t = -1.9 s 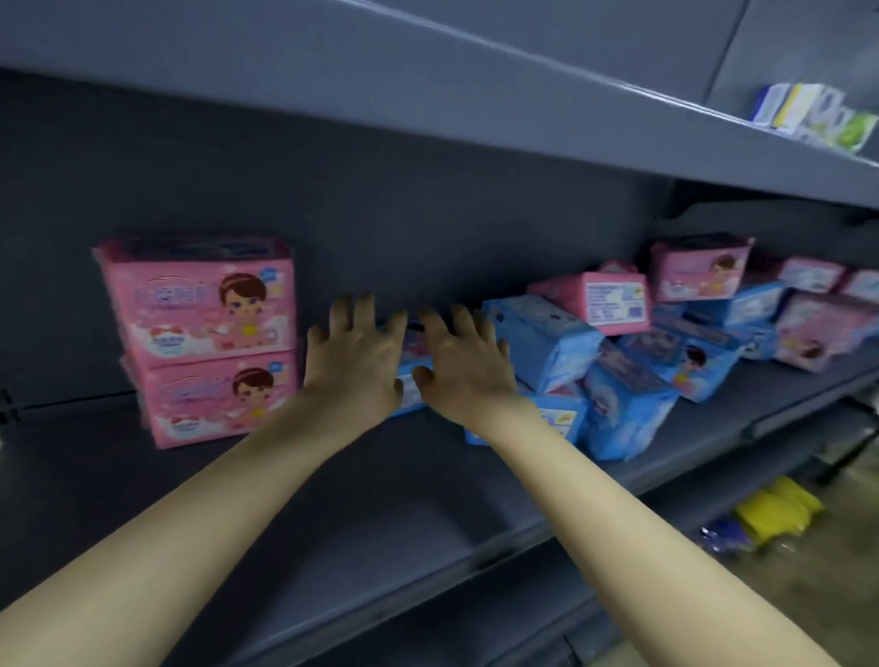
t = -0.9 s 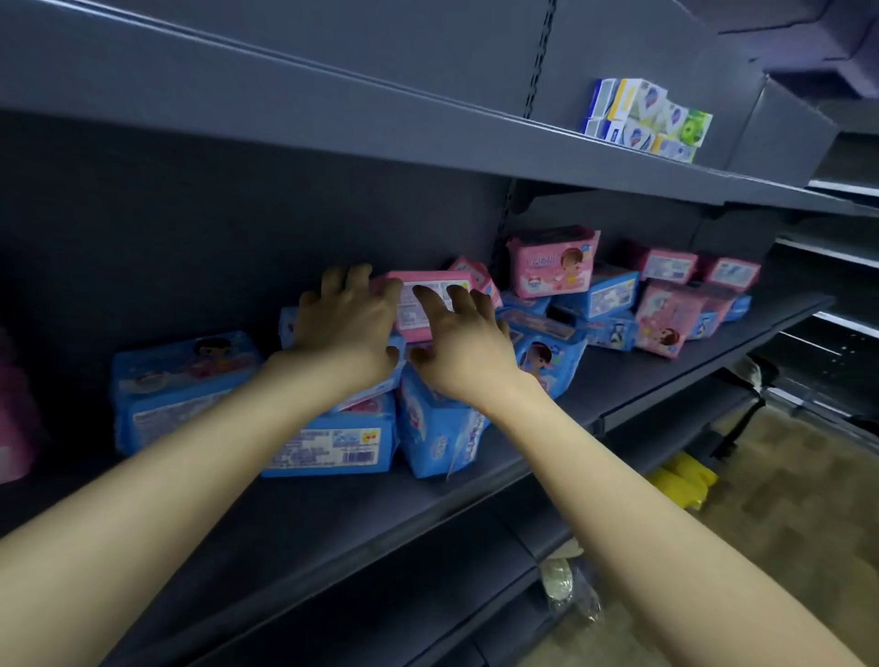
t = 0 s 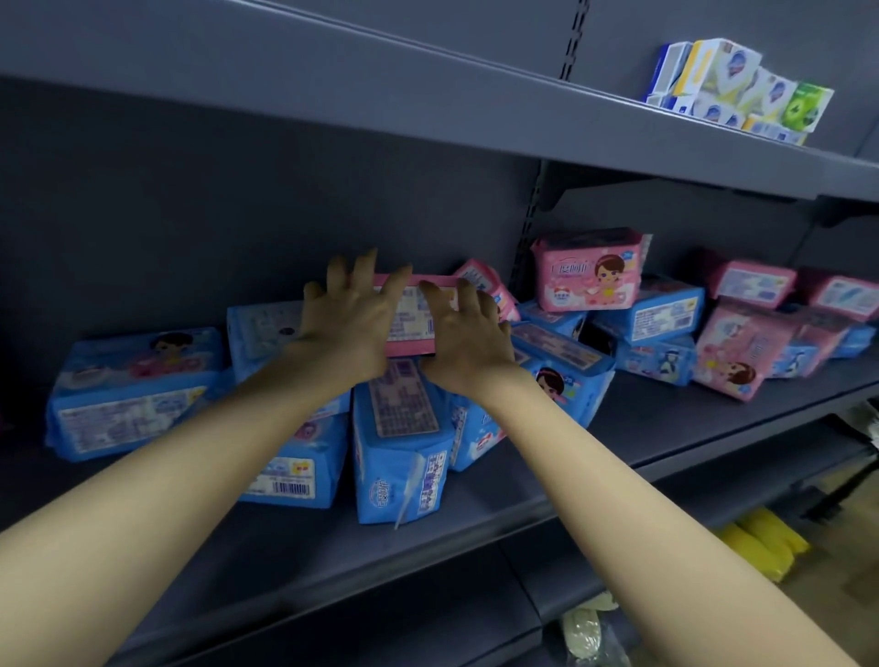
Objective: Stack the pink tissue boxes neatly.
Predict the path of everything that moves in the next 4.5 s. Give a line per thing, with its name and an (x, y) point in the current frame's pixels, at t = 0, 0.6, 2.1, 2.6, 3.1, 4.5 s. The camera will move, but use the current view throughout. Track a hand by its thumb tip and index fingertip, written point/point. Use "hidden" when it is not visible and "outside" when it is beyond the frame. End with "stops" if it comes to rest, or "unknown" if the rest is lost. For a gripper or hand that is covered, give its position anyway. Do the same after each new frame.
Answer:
pink tissue pack: (409, 315) (408, 316) (471, 296) (477, 307) (463, 336) (339, 529)
left hand: (381, 360)/(403, 253) (384, 340)/(398, 268) (440, 266)/(421, 277) (479, 311)/(410, 256) (463, 345)/(417, 266) (255, 608)/(207, 494)
right hand: (426, 359)/(424, 276) (423, 344)/(416, 266) (472, 346)/(468, 315) (502, 336)/(499, 335) (507, 347)/(542, 272) (341, 617)/(398, 492)

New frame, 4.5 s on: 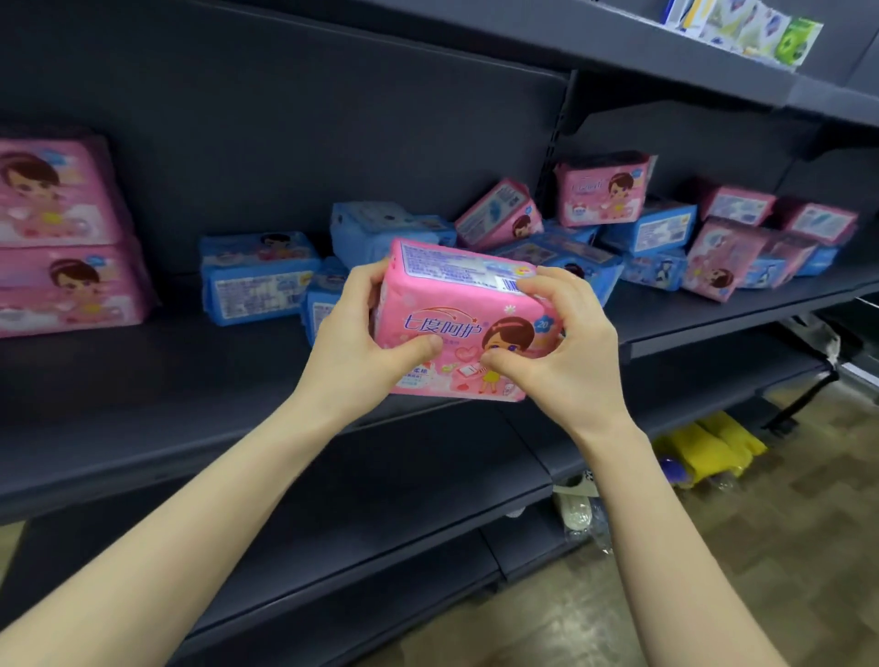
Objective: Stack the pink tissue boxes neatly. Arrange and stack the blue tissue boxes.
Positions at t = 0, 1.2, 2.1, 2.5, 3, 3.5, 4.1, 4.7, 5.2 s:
pink tissue pack: (464, 323) (144, 351) (129, 333) (136, 331) (137, 333) (138, 334) (123, 337) (123, 337) hidden
left hand: (438, 343)/(413, 273) (0, 373)/outside outside outside outside outside (75, 296)/(86, 233) (407, 304)/(422, 260) (544, 312)/(546, 267)
right hand: (481, 356)/(512, 287) (88, 360)/(65, 285) (26, 329)/(45, 256) (37, 332)/(56, 261) (35, 328)/(47, 258) (33, 328)/(45, 260) (148, 295)/(161, 243) (440, 303)/(456, 271) (555, 312)/(561, 272)

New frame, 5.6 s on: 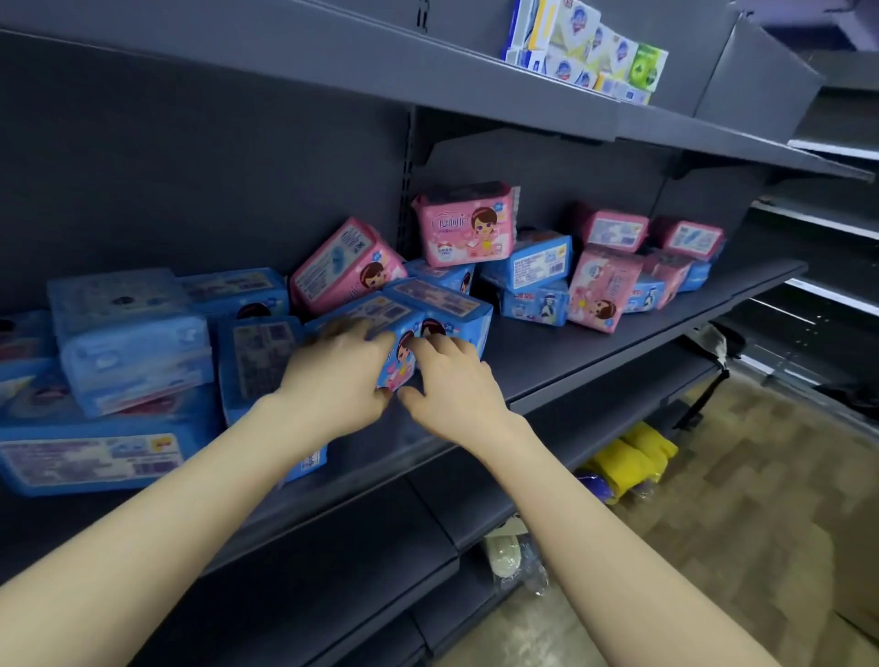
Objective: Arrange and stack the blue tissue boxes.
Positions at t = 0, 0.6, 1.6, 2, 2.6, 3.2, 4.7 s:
blue tissue pack: (371, 337) (371, 358) (436, 374) (494, 359) (508, 335) (513, 327) (514, 322)
blue tissue pack: (446, 316) (448, 318) (492, 342) (547, 336) (561, 324) (567, 315) (576, 316)
left hand: (393, 380)/(393, 329) (389, 363)/(381, 292) (460, 368)/(439, 306) (515, 355)/(495, 300) (528, 329)/(504, 290) (538, 321)/(513, 281) (356, 329)/(308, 291)
right hand: (402, 382)/(407, 335) (403, 328)/(403, 281) (504, 335)/(498, 302) (555, 332)/(555, 297) (557, 322)/(555, 293) (567, 315)/(560, 290) (386, 319)/(383, 251)

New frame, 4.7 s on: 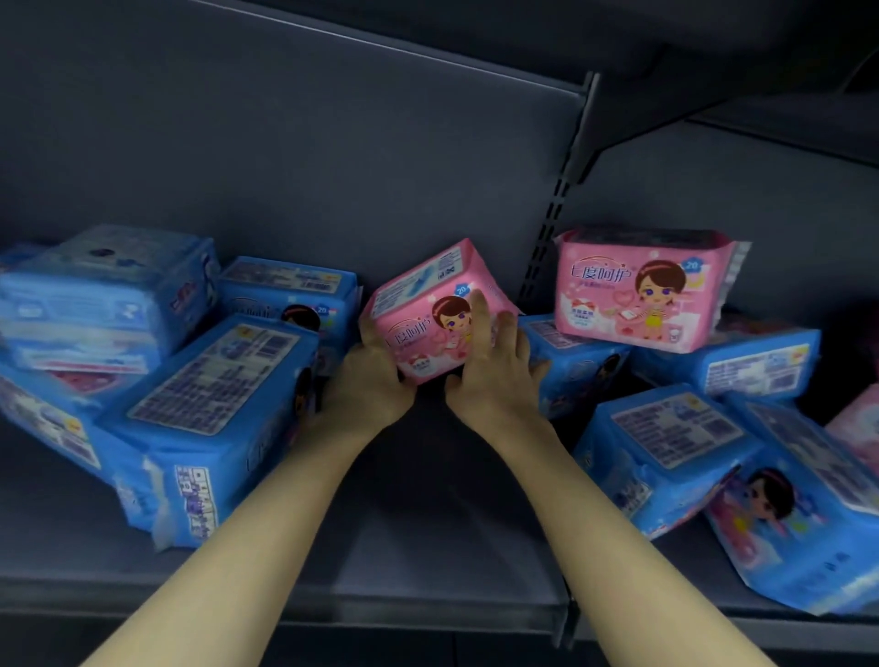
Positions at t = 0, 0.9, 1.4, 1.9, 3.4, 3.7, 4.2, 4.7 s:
pink tissue pack: (439, 312) (440, 302) (455, 318) (455, 327) (453, 356) (440, 391) (461, 460) (448, 474)
left hand: (410, 375)/(374, 310) (418, 361)/(385, 304) (442, 393)/(419, 372) (465, 369)/(374, 335) (486, 392)/(415, 327) (404, 353)/(438, 386) (397, 363)/(426, 418) (339, 355)/(408, 394)
right hand: (451, 376)/(479, 287) (442, 355)/(514, 293) (417, 380)/(441, 323) (464, 386)/(457, 361) (442, 404)/(503, 368) (519, 362)/(517, 365) (492, 487)/(498, 346) (448, 504)/(479, 398)

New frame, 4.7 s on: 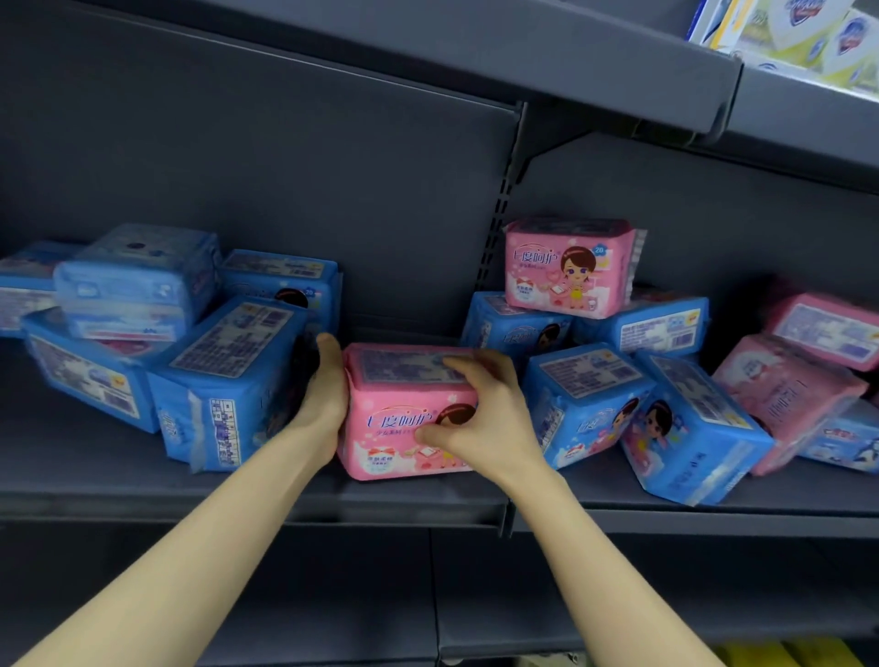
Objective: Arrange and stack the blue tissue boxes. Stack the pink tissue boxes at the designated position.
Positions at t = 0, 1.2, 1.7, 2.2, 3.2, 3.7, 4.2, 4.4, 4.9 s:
pink tissue pack: (415, 411) (371, 316) (217, 321) outside outside outside outside outside outside
left hand: (327, 324)/(383, 354) (271, 262)/(305, 255) unknown
right hand: (415, 431)/(438, 354) (369, 353)/(386, 261) (90, 362)/(125, 260) outside outside outside outside outside outside

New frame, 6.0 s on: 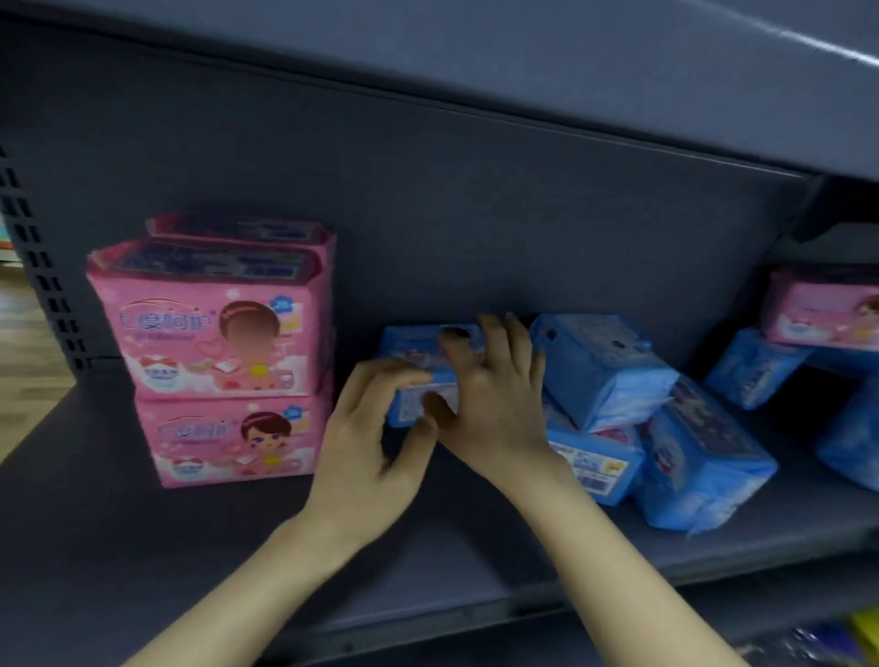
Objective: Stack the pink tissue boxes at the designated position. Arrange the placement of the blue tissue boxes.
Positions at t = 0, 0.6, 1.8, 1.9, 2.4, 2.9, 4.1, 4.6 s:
blue tissue pack: (429, 369) (446, 366) (596, 367) (599, 367) (614, 371) (622, 372) hidden hidden
light blue tissue pack: (602, 369) (601, 362) (741, 357) (743, 357) stops
blue tissue pack: (591, 454) (547, 438) (689, 423) (692, 424) (700, 424) (706, 432) stops
blue tissue pack: (698, 457) (698, 457) (862, 447) (861, 448) (856, 451) (844, 451) stops
blue tissue pack: (606, 332) (606, 332) (657, 335) (659, 335) (663, 336) (663, 336) hidden hidden
left hand: (429, 416)/(440, 376) (439, 364)/(420, 339) (606, 379)/(563, 345) (610, 379)/(567, 345) (613, 400)/(575, 350) (716, 443)/(702, 367) outside outside
right hand: (424, 385)/(439, 326) (535, 421)/(526, 404) (686, 422)/(672, 386) (688, 421)/(674, 385) (688, 416)/(672, 386) (700, 453)/(694, 402) outside outside

